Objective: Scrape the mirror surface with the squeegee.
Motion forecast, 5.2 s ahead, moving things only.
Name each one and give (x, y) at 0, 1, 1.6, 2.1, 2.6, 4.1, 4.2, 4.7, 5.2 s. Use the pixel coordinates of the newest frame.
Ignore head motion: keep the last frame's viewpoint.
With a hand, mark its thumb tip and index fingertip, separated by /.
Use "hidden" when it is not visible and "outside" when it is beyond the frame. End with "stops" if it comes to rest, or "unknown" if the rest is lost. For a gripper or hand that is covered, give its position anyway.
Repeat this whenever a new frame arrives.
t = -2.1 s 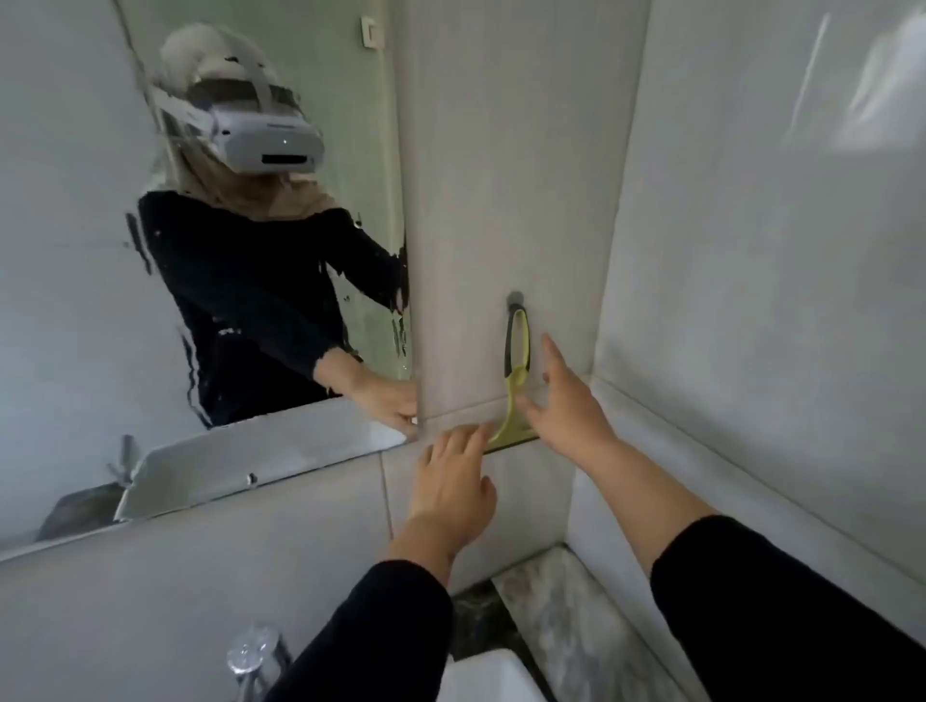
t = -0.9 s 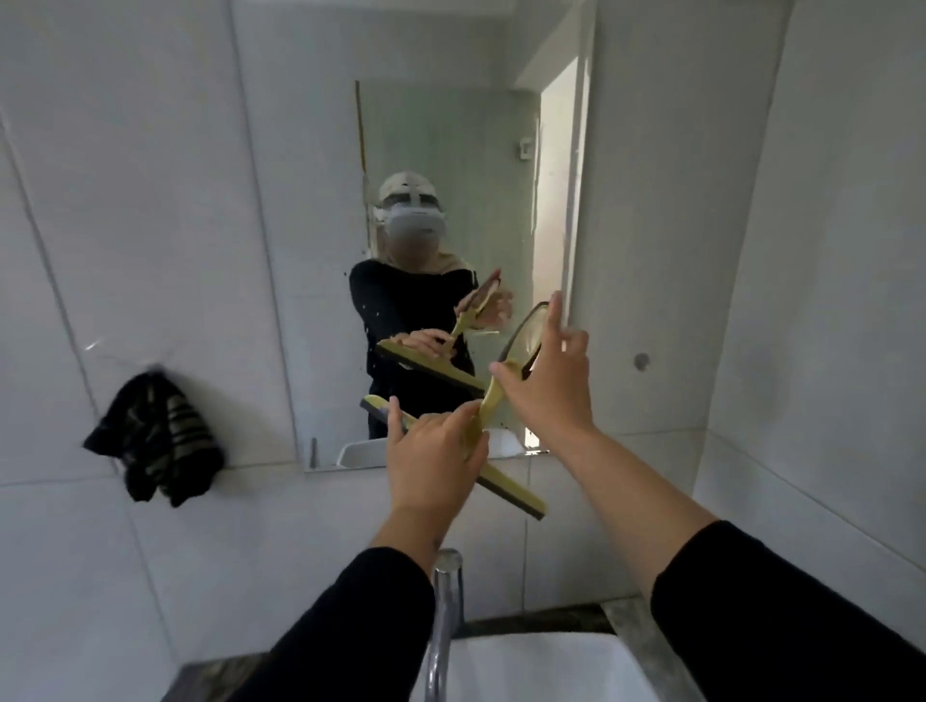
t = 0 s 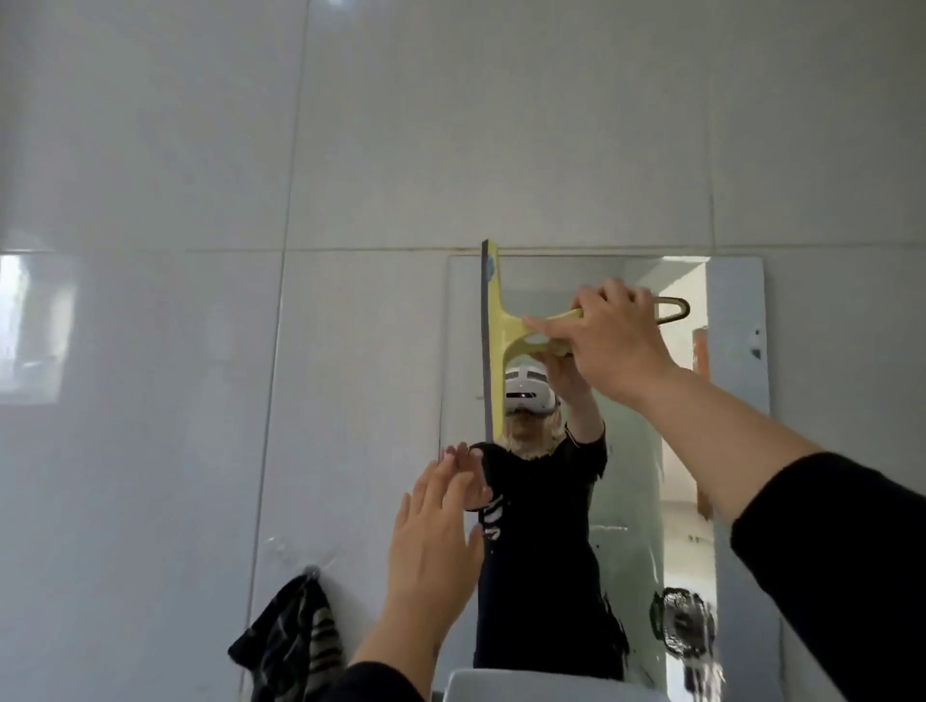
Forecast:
yellow-green squeegee: (518, 336) (549, 293) (640, 302) (731, 307) (716, 348) (563, 391) (582, 394) (704, 415) (704, 467)
left hand: (481, 514)/(475, 463) (544, 511)/(519, 431) (583, 505)/(568, 426) (593, 512)/(571, 429) (589, 511)/(567, 432) (534, 553)/(488, 478) (541, 545)/(495, 469) (560, 538)/(516, 461) (562, 548)/(516, 465)
right hand: (570, 322)/(518, 299) (589, 285)/(547, 263) (688, 294)/(641, 269) (772, 337)/(739, 288) (720, 379)/(736, 338) (593, 412)/(557, 372) (612, 415)/(575, 374) (746, 454)/(700, 397) (704, 509)/(722, 459)

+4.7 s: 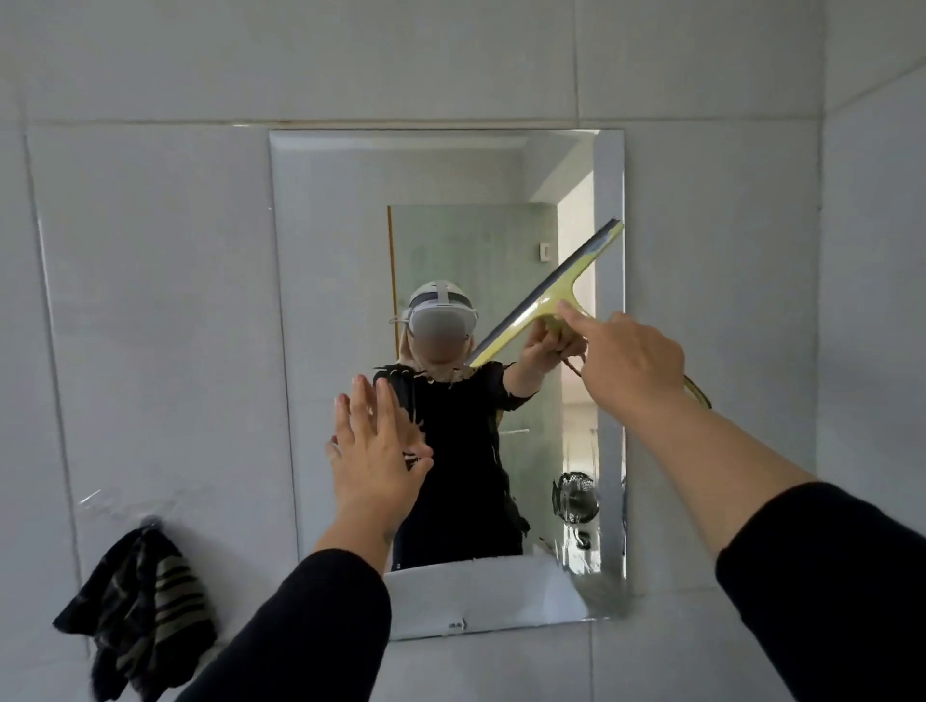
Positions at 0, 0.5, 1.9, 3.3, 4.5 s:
yellow-green squeegee: (561, 304) (563, 358) (381, 409) (599, 429) (423, 478)
left hand: (429, 447)/(376, 375) (432, 457)/(378, 379) (317, 483)/(277, 410) (427, 484)/(396, 407) (326, 452)/(314, 397)
right hand: (599, 339)/(558, 286) (561, 398)/(580, 348) (416, 452)/(369, 397) (622, 448)/(612, 403) (421, 506)/(428, 483)

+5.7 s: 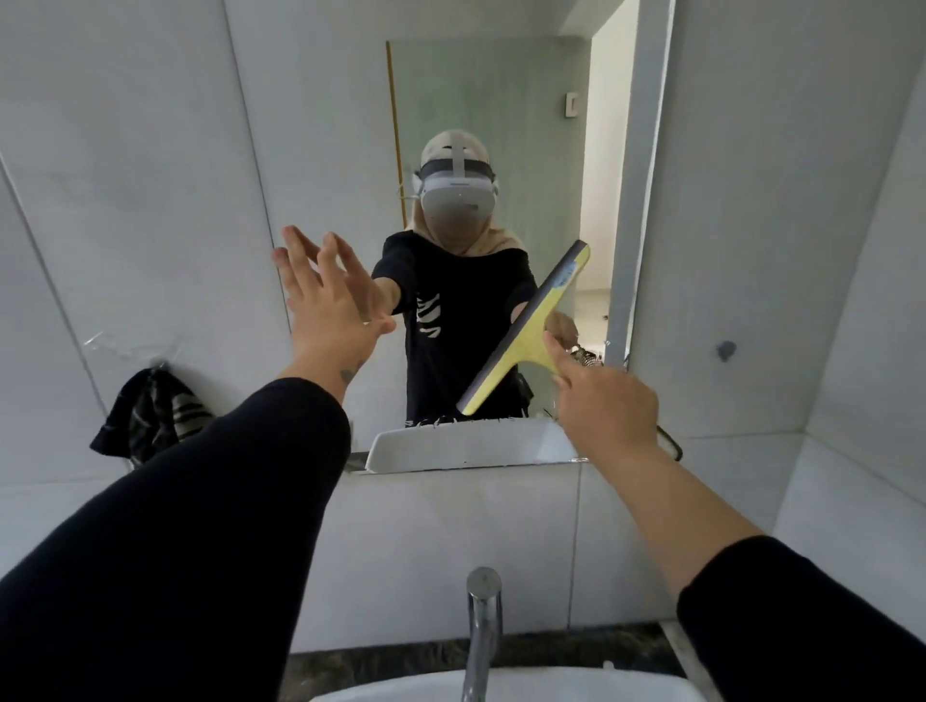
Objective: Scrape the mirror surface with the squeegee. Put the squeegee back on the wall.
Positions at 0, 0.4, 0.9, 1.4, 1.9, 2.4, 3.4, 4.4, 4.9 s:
yellow-green squeegee: (543, 344) (590, 387) (562, 416) (506, 447) (417, 457) (390, 467) (608, 451) (596, 515) (638, 485)
left hand: (392, 315)/(325, 234) (394, 316)/(324, 233) (395, 314)/(325, 235) (364, 347)/(328, 280) (368, 356)/(327, 278) (370, 359)/(327, 283) (470, 409)/(421, 339) (532, 419)/(515, 375) (538, 413)/(514, 398)
right hand: (561, 365)/(547, 317) (592, 411)/(601, 370) (549, 436)/(570, 418) (491, 467)/(519, 448) (404, 480)/(429, 449) (437, 489)/(393, 434) (626, 465)/(609, 422) (623, 497)/(599, 474) (701, 384)/(726, 346)

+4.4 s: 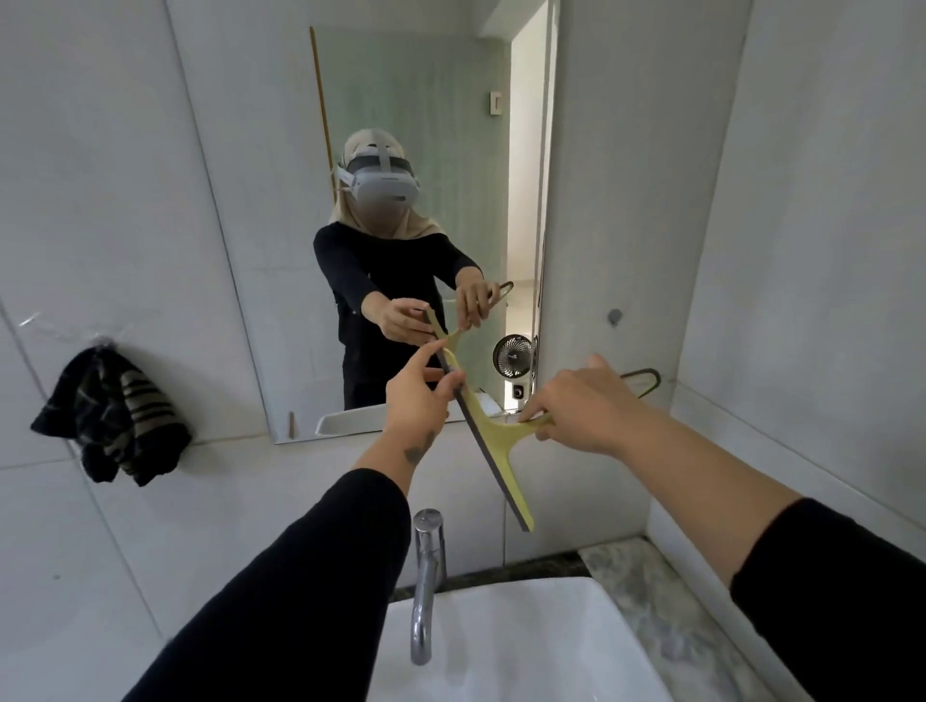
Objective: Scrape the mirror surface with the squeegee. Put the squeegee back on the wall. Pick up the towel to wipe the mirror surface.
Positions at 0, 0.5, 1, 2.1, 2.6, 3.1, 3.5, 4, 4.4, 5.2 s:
yellow-green squeegee: (508, 434) (540, 409) (607, 408) (589, 375) stops
black striped towel: (113, 415) (113, 415) (113, 415) (113, 415) (113, 415) (100, 413) (98, 394) (187, 166) (280, 126) (224, 74)
left hand: (459, 370)/(445, 337) (465, 368)/(446, 357) (536, 422)/(511, 406) (474, 424)/(471, 408) (166, 456)/(172, 430) (103, 447)/(79, 408) (123, 404)/(70, 367) (239, 209)/(152, 142) (317, 178)/(261, 115) (252, 185)/(174, 124)
right hand: (529, 423)/(513, 410) (582, 334)/(601, 305) (616, 328)/(635, 313) (524, 385)/(542, 355) (245, 429)/(249, 409) (106, 385)/(127, 351) (114, 343)/(100, 331) (239, 116)/(205, 99) (306, 81)/(298, 51) (193, 73)/outside

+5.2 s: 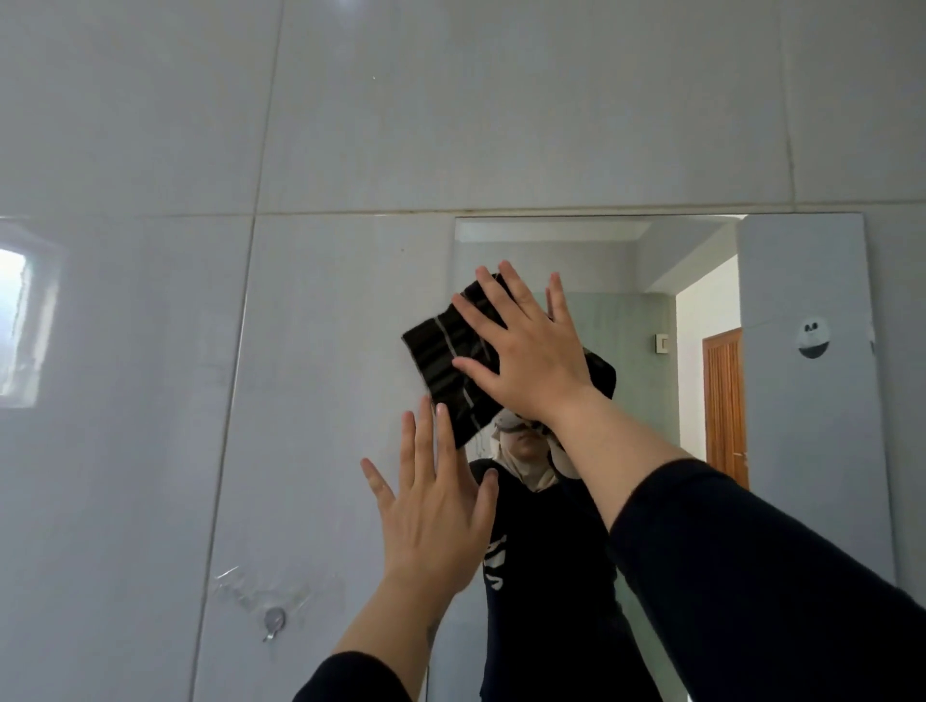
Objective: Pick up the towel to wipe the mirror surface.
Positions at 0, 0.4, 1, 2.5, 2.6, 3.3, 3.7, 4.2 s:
black striped towel: (485, 355) (527, 297) (780, 303) (516, 456) (555, 460) (796, 514) (747, 540) (500, 529)
left hand: (491, 465)/(433, 402) (541, 427)/(493, 370) (580, 460)/(522, 397) (493, 540)/(458, 471) (514, 542)/(476, 470) (575, 554)/(532, 485) (573, 557)/(531, 485) (436, 605)/(395, 536)
right hand: (459, 355)/(462, 294) (515, 277)/(522, 225) (786, 262)/(804, 212) (511, 451)/(499, 395) (547, 454)/(537, 398) (798, 487)/(815, 427) (755, 524)/(773, 466) (500, 531)/(491, 471)

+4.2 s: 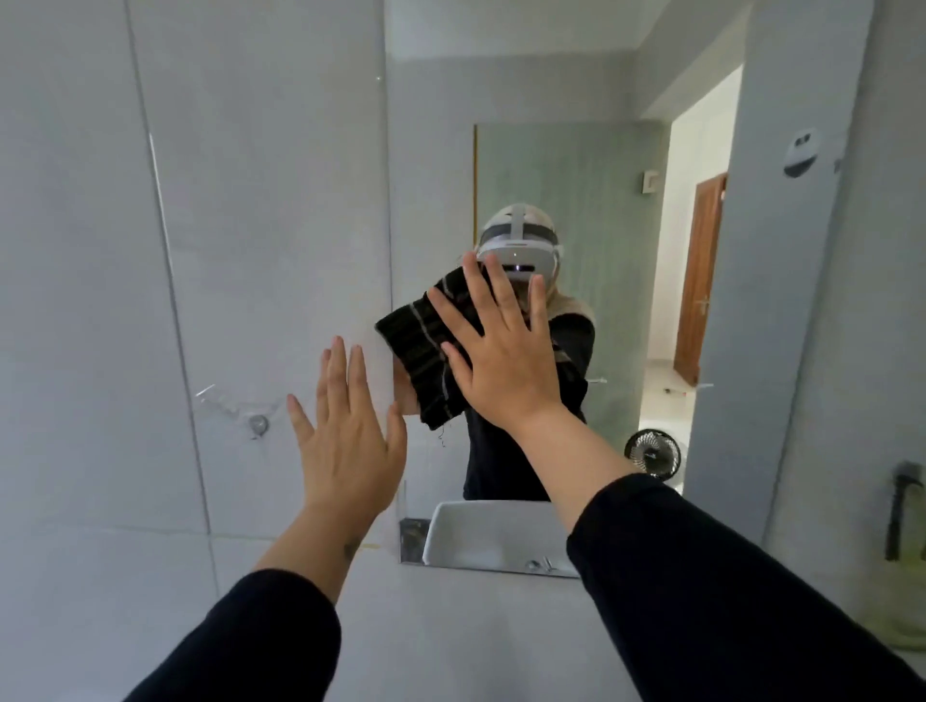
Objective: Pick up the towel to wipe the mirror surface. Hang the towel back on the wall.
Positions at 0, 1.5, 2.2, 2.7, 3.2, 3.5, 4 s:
black striped towel: (456, 344) (681, 490) (452, 500) (570, 518) (709, 528) (626, 547) (505, 538)
left hand: (392, 400)/(348, 346) (474, 526)/(478, 446) (385, 420)/(393, 344) (381, 426)/(391, 344) (393, 420)/(394, 345) (394, 419)/(395, 345) (442, 511)/(428, 454)
right hand: (450, 339)/(440, 284) (678, 472)/(723, 428) (418, 524)/(414, 453) (541, 531)/(540, 461) (687, 516)/(749, 478) (598, 557)/(624, 493) (477, 536)/(471, 464)

